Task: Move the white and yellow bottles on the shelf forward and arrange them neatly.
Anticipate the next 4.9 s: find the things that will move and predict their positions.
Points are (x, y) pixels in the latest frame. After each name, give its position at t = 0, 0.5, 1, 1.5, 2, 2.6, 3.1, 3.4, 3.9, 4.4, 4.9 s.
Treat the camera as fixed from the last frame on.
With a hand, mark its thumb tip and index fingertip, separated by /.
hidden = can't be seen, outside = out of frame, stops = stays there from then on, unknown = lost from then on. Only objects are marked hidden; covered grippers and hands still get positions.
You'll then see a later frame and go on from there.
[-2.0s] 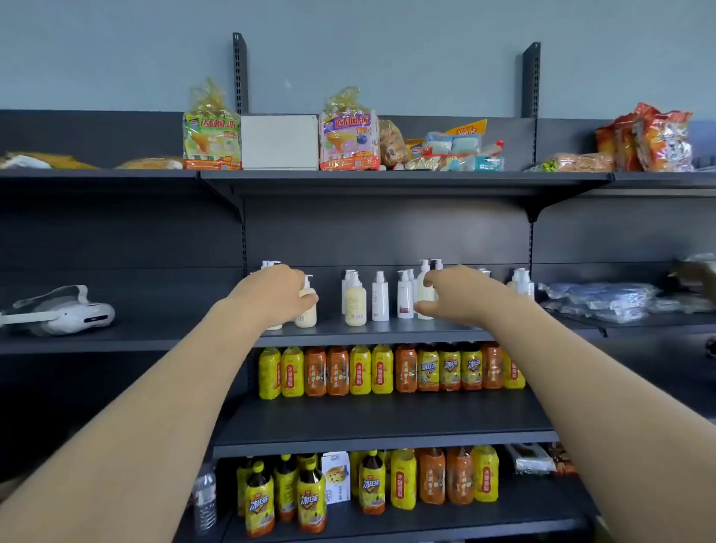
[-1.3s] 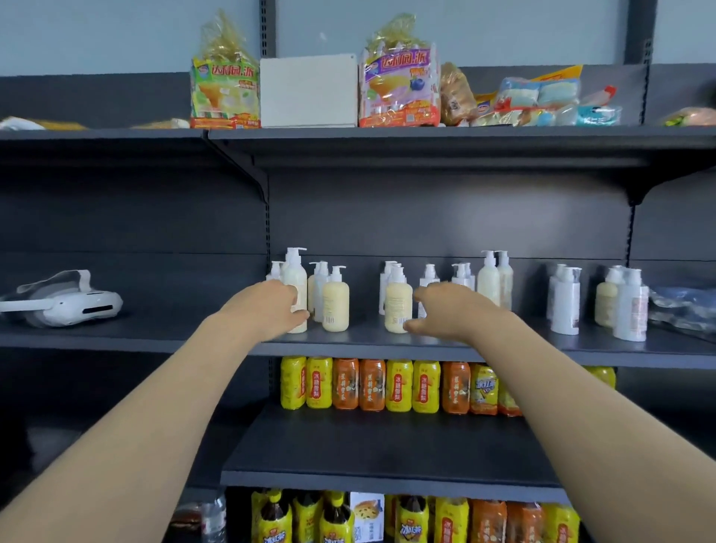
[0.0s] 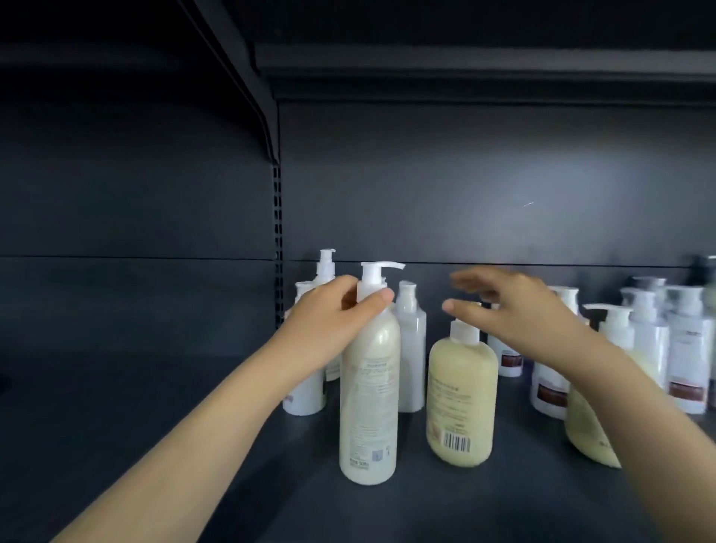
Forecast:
tall cream pump bottle: (369, 386) (366, 385) (323, 389) (301, 385) (285, 349) stops
squat yellow pump bottle: (461, 394) (461, 393) (446, 399) (424, 399) (486, 383) (489, 304) (459, 285) (455, 291) (459, 279) (510, 232) outside
squat yellow pump bottle with cow logo: (375, 332) (375, 332) (375, 332) (375, 332) (375, 332) (375, 332) (375, 332) (376, 331) (389, 299) (431, 214) (635, 182)
left hand: (389, 287)/(374, 313) (393, 299)/(388, 294) (337, 304)/(352, 284) (316, 297)/(325, 292) (304, 254)/(289, 236) (398, 229)/(384, 239) (393, 275)/(379, 285) (393, 280)/(382, 287) (395, 250)/(382, 260) (430, 140)/(424, 153) (590, 44)/(579, 65)
right hand: (438, 302)/(443, 273) (442, 333)/(449, 303) (435, 366)/(422, 337) (403, 386)/(418, 341) (466, 338)/(470, 310) (470, 249)/(480, 243) (439, 248)/(454, 241) (435, 258)/(450, 250) (440, 242)/(454, 233) (493, 177)/(506, 174) outside

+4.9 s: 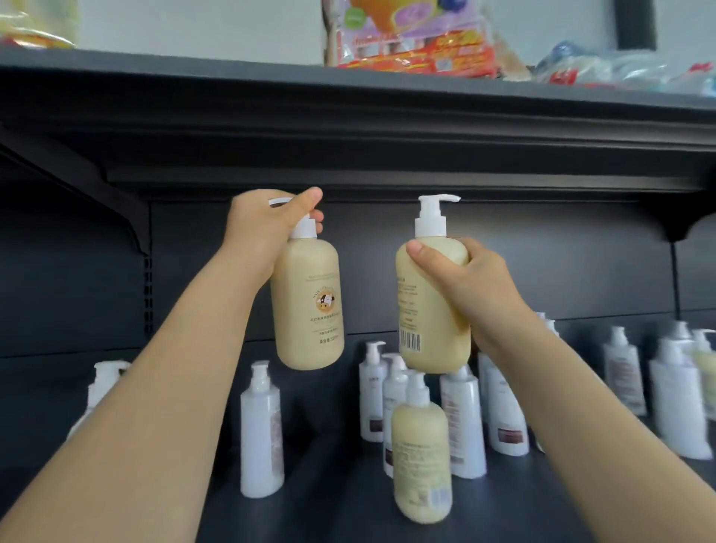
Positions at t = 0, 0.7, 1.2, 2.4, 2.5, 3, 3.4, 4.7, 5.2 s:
squat yellow pump bottle: (433, 299) outside outside outside outside outside outside stops
squat yellow pump bottle with cow logo: (308, 298) outside outside outside outside outside stops
left hand: (320, 190)/(314, 204) outside outside outside outside outside outside (337, 515)/(299, 514) (268, 448)/(245, 454)
right hand: (410, 242)/(428, 243) outside outside outside outside outside outside (528, 482)/(514, 433) (402, 434)/(419, 398)

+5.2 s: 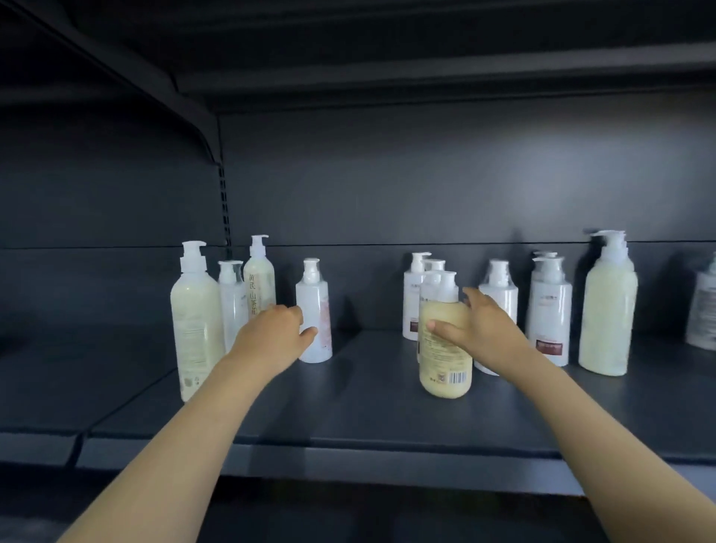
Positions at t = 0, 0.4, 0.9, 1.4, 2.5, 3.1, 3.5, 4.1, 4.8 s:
squat yellow pump bottle: (445, 345) (442, 343) (440, 342) (479, 347) outside outside outside outside outside
white pump bottle with red print: (313, 316) (313, 316) (316, 318) (352, 300) (554, 351) (546, 349) (522, 342) stops
left hand: (312, 322)/(296, 325) (316, 291)/(293, 293) (330, 292)/(308, 288) (364, 269)/(346, 260) (601, 317)/(557, 301) (610, 320)/(555, 310) (621, 307)/(567, 289) outside outside
right hand: (426, 323)/(449, 298) (415, 325)/(451, 297) (421, 323)/(448, 304) (458, 314)/(489, 304) outside outside outside outside outside

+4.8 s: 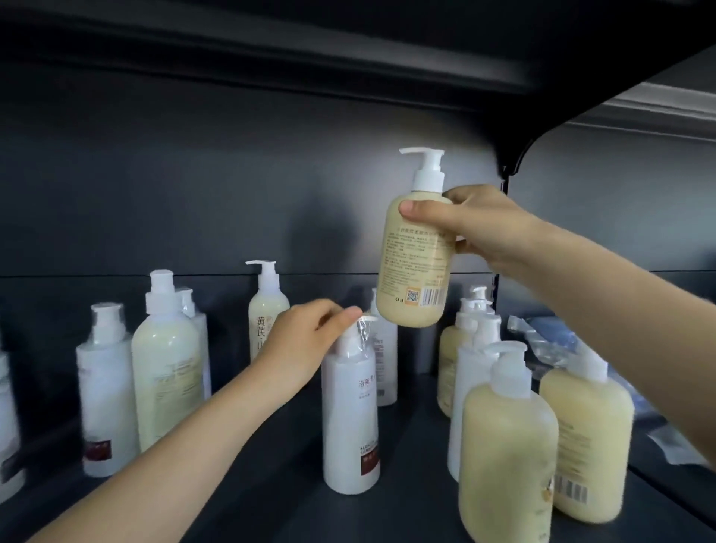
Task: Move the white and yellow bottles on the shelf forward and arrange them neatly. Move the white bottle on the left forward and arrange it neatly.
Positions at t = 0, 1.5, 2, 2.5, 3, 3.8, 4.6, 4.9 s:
squat yellow pump bottle: (416, 253) (388, 383) stops
left hand: (354, 304)/(350, 328) (318, 305)/(317, 323) (319, 299)/(317, 328) (315, 275)/(311, 283) (133, 351)/(89, 327) unknown
right hand: (397, 206)/(409, 217) (391, 353)/(375, 347) (393, 344)/(382, 334) (385, 296)/(397, 277) (376, 416)/(401, 349) unknown

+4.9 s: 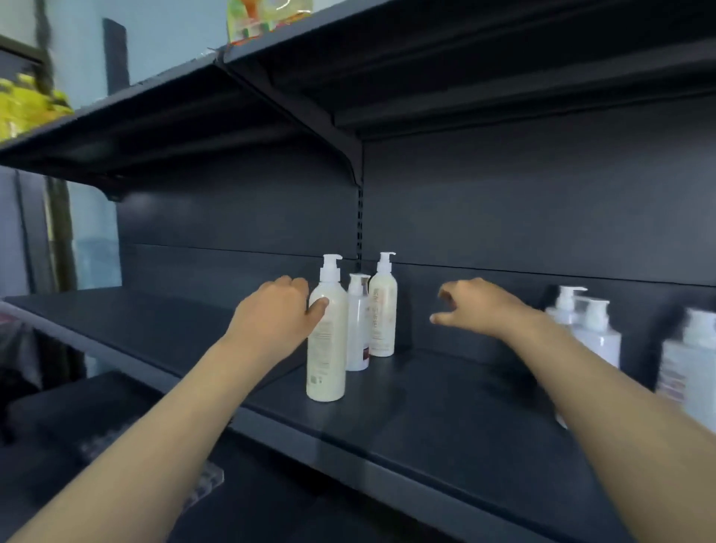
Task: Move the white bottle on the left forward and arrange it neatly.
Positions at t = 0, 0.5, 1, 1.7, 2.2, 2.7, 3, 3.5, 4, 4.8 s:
tall cream pump bottle: (327, 336) (327, 336) (324, 331) (346, 335) (466, 382) outside outside outside outside outside
tall cream pump bottle with red lettering: (383, 309) (383, 309) (382, 309) (442, 331) (632, 425) hidden outside outside outside outside
left hand: (323, 291)/(301, 296) (335, 282)/(333, 279) (335, 278)/(340, 279) (361, 280)/(360, 280) (481, 265)/(482, 275) outside outside outside outside outside
right hand: (427, 314)/(438, 294) (382, 284)/(401, 273) (370, 282)/(382, 280) (436, 281)/(449, 285) (620, 306)/(633, 315) unknown

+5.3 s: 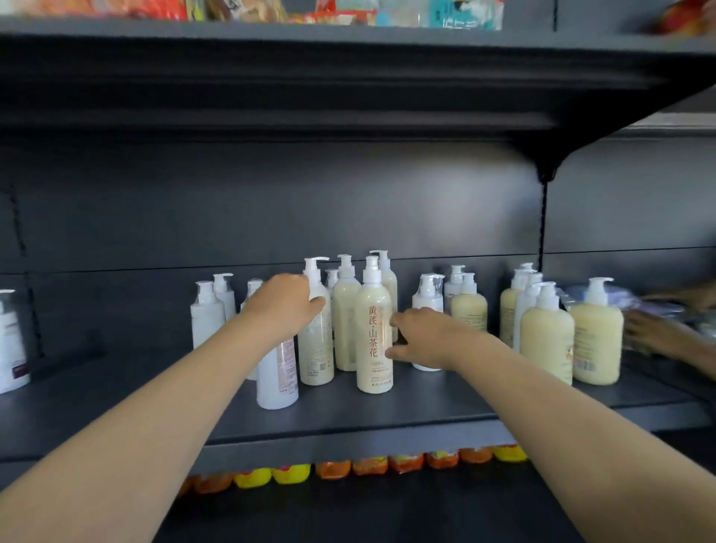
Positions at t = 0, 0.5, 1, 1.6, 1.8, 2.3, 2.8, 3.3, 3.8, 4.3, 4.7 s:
white pump bottle with maroon label: (427, 319) (427, 319) (427, 319) (427, 319) (427, 319) (432, 327) (503, 352) outside outside (603, 212) (574, 249)
left hand: (317, 292)/(300, 307) (364, 380)/(337, 381) (432, 339)/(403, 345) (430, 302)/(411, 311) (434, 308)/(421, 315) (436, 303)/(427, 306) (471, 307)/(456, 309) (688, 290)/(642, 315) outside/(699, 260) (587, 211)/(583, 225) (539, 252)/(524, 257)
right hand: (384, 349)/(394, 329) (433, 404)/(443, 367) (530, 353)/(531, 327) (460, 309)/(466, 293) (434, 299)/(454, 280) (423, 313)/(425, 303) (489, 325)/(490, 315) outside outside/(713, 213) (601, 176)/(590, 195) (565, 221)/(562, 231)

